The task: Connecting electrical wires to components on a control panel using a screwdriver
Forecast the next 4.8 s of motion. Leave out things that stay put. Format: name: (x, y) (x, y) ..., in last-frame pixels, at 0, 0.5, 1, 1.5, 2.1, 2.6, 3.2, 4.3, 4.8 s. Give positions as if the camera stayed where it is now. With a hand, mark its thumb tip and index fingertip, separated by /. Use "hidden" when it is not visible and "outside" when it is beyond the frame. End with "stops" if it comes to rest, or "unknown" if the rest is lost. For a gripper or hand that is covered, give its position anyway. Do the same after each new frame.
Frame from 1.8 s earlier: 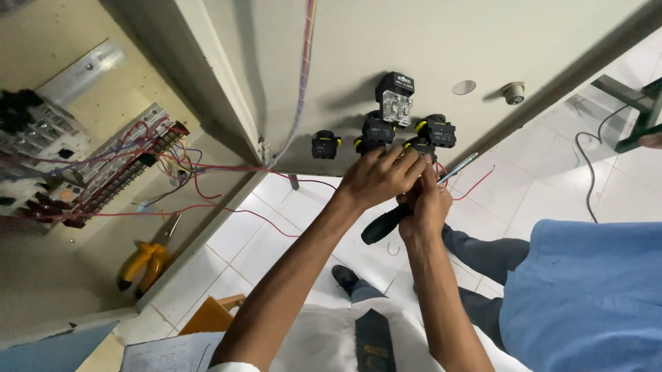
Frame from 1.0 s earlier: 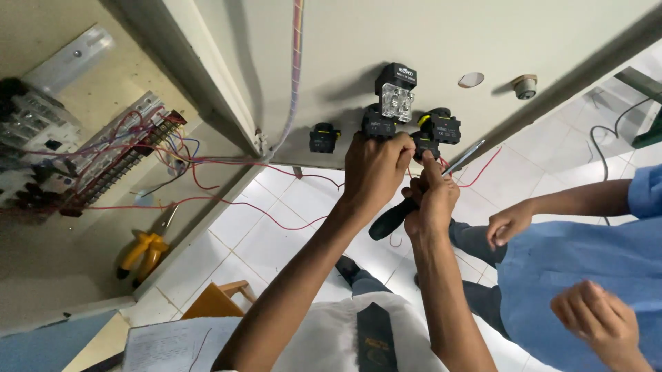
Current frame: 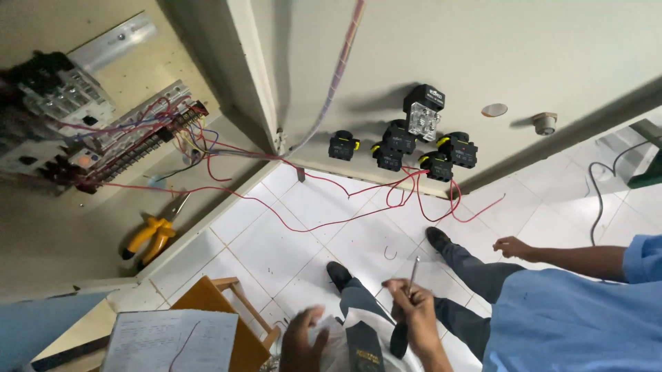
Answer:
green-handled screwdriver: (407, 305) (336, 342) (310, 336) (392, 214) (383, 215) (415, 187) (427, 250) (428, 252) (429, 244)
left hand: (327, 315)/(325, 305) outside/(338, 356) (328, 339)/(323, 351) (412, 211)/(414, 217) (403, 207)/(402, 207) (425, 180)/(419, 169) (435, 282)/(420, 248) (431, 265)/(434, 254) (427, 261)/(425, 255)
right hand: (392, 281)/(385, 283) (334, 331)/(324, 329) (427, 219)/(429, 213) (449, 179)/(428, 178) (432, 162)/(425, 177) (448, 166)/(423, 173) (451, 159)/(428, 168) (448, 165)/(429, 173) (450, 168)/(427, 173)

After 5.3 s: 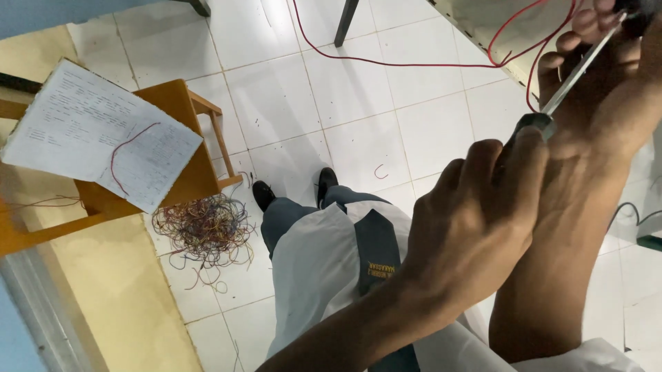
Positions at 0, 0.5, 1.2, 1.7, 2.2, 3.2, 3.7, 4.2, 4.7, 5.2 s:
green-handled screwdriver: (541, 121) (549, 115) (538, 126) (537, 129) (532, 137) (383, 146) (405, 125) (465, 48) (407, 66) (426, 124)
long red wire: outside outside outside outside outside (418, 4) (413, 7) (373, 46) (345, 67) (319, 117)
left hand: (541, 158)/(528, 152) (549, 146)/(531, 143) (524, 161)/(507, 172) (512, 159)/(513, 176) (527, 160)/(528, 177) (388, 179)/(389, 175) (408, 156)/(395, 152) (503, 70)/(467, 51) (450, 94)/(423, 85) (437, 132)/(418, 128)
right hand: (653, 13)/(606, 12) (657, 13)/(596, 9) outside/(597, 8) (633, 4)/(597, 13) (625, 14)/(597, 23) (569, 7)/(557, 31) (560, 10)/(549, 19) (476, 81)/(482, 78) (454, 104)/(452, 103) (459, 131)/(458, 130)

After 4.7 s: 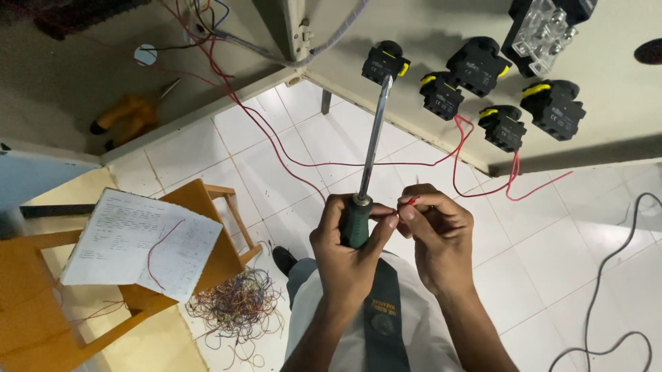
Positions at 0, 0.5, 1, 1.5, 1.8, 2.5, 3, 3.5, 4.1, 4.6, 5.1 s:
green-handled screwdriver: (362, 199) (389, 226) (388, 232) (388, 246) (388, 239) (416, 303) (372, 267) (377, 272) (390, 283) (373, 250) (409, 299)
long red wire: (323, 196) (312, 230) (318, 232) (312, 242) (325, 227) (313, 241) (315, 267) (325, 285) (311, 252) (323, 273) (302, 231)
left hand: (395, 214)/(376, 209) (398, 232)/(384, 230) (402, 243)/(386, 239) (397, 253)/(381, 248) (410, 263)/(390, 252) (392, 297)/(407, 291) (397, 320)/(380, 293) (410, 347)/(387, 308) (398, 303)/(395, 292) (412, 317)/(379, 290) (383, 293)/(390, 288)
right hand: (407, 206)/(405, 205) (420, 219)/(417, 219) (421, 227)/(422, 231) (421, 237)/(422, 245) (426, 257)/(422, 259) (406, 295)/(408, 298) (419, 325)/(414, 318) (432, 361)/(426, 350) (412, 307)/(411, 297) (436, 354)/(427, 345) (410, 287)/(400, 272)

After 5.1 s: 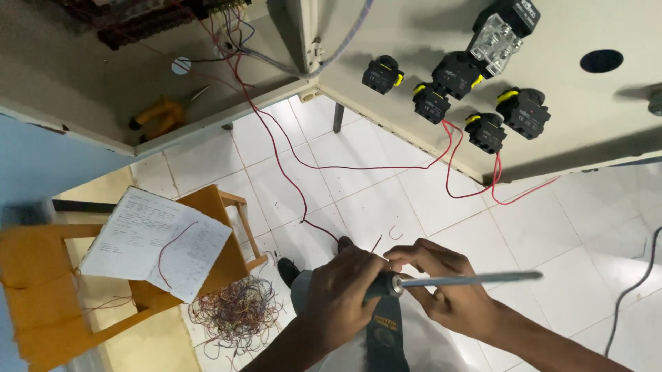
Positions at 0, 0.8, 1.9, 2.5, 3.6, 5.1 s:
green-handled screwdriver: (397, 284) (366, 255) (391, 290) (410, 279) (363, 211) (384, 159)
long red wire: (304, 219) (310, 238) (294, 215) (304, 220) (295, 162) (300, 108)
left hand: (374, 278)/(380, 272) (386, 279)/(377, 271) (375, 276)/(375, 272) (390, 257)/(389, 256) (361, 193)/(358, 189) (360, 112)/(361, 135)
right hand: (400, 274)/(391, 259) (399, 284)/(397, 278) (394, 267)/(393, 246) (401, 252)/(399, 225) (403, 237)/(420, 220) (398, 189)/(405, 176)

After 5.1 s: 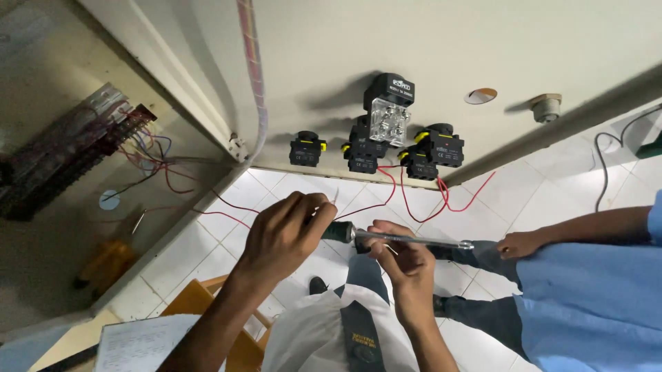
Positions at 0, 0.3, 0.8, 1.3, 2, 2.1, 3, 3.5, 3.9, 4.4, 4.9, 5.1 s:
green-handled screwdriver: (352, 232) (326, 238) (263, 190) (238, 175) (238, 268) (239, 275) (316, 287) (404, 280) (427, 266) (436, 260) (442, 253) (444, 251)
long red wire: (252, 211) (245, 230) (187, 218) (177, 220) (212, 252) (213, 241) (232, 286) stops
short looped red jumper wires: (446, 203) (446, 203) (446, 203) (446, 203) (446, 203) (446, 203) (446, 203) (454, 203) (453, 198) (450, 189) (450, 175) (450, 175)
left hand: (311, 199)/(320, 220) (319, 232)/(316, 232) (274, 200)/(256, 194) (270, 188)/(253, 181) (272, 270)/(263, 265) (278, 276)/(270, 270) (332, 294)/(321, 284) (409, 312)/(397, 276) (436, 298)/(414, 265) (444, 306)/(422, 271) (453, 287)/(437, 275) (463, 286)/(437, 274)
right hand: (376, 243)/(376, 225) (332, 254)/(335, 239) (274, 211)/(277, 199) (279, 189)/(284, 175) (289, 258)/(292, 257) (293, 264)/(294, 264) (429, 252)/(429, 247) (471, 178)/(466, 173) (436, 159)/(430, 180) (432, 155)/(436, 172) (435, 144)/(433, 155) (440, 136)/(437, 151)

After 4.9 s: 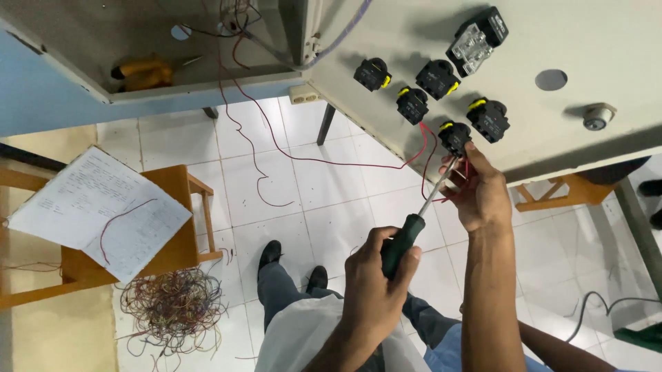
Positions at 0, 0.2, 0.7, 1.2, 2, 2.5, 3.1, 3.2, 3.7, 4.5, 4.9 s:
green-handled screwdriver: (418, 218) (422, 215) (423, 215) (425, 219) (410, 226) (399, 231) (407, 225) (415, 220) (428, 215) (420, 222) (389, 231)
short looped red jumper wires: (459, 186) (458, 187) (456, 186) (455, 181) (446, 190) (440, 198) (437, 199) (435, 200) (443, 188) (449, 195) (465, 208)
left hand: (410, 247)/(401, 238) (418, 253)/(403, 232) (419, 250)/(407, 231) (422, 256)/(406, 241) (407, 253)/(396, 243) (391, 252)/(388, 256) (398, 245)/(389, 239) (410, 251)/(393, 231) (420, 240)/(414, 236) (403, 233)/(417, 239) (400, 262)/(389, 244)
right hand: (467, 143)/(459, 153) (475, 140)/(464, 153) (475, 135)/(461, 136) (472, 137)/(470, 141) (465, 147)/(457, 153) (461, 153)/(453, 162) (461, 170)/(451, 166) (462, 168)/(451, 169) (467, 161)/(461, 165) (467, 172)/(464, 179) (490, 183)/(482, 193)

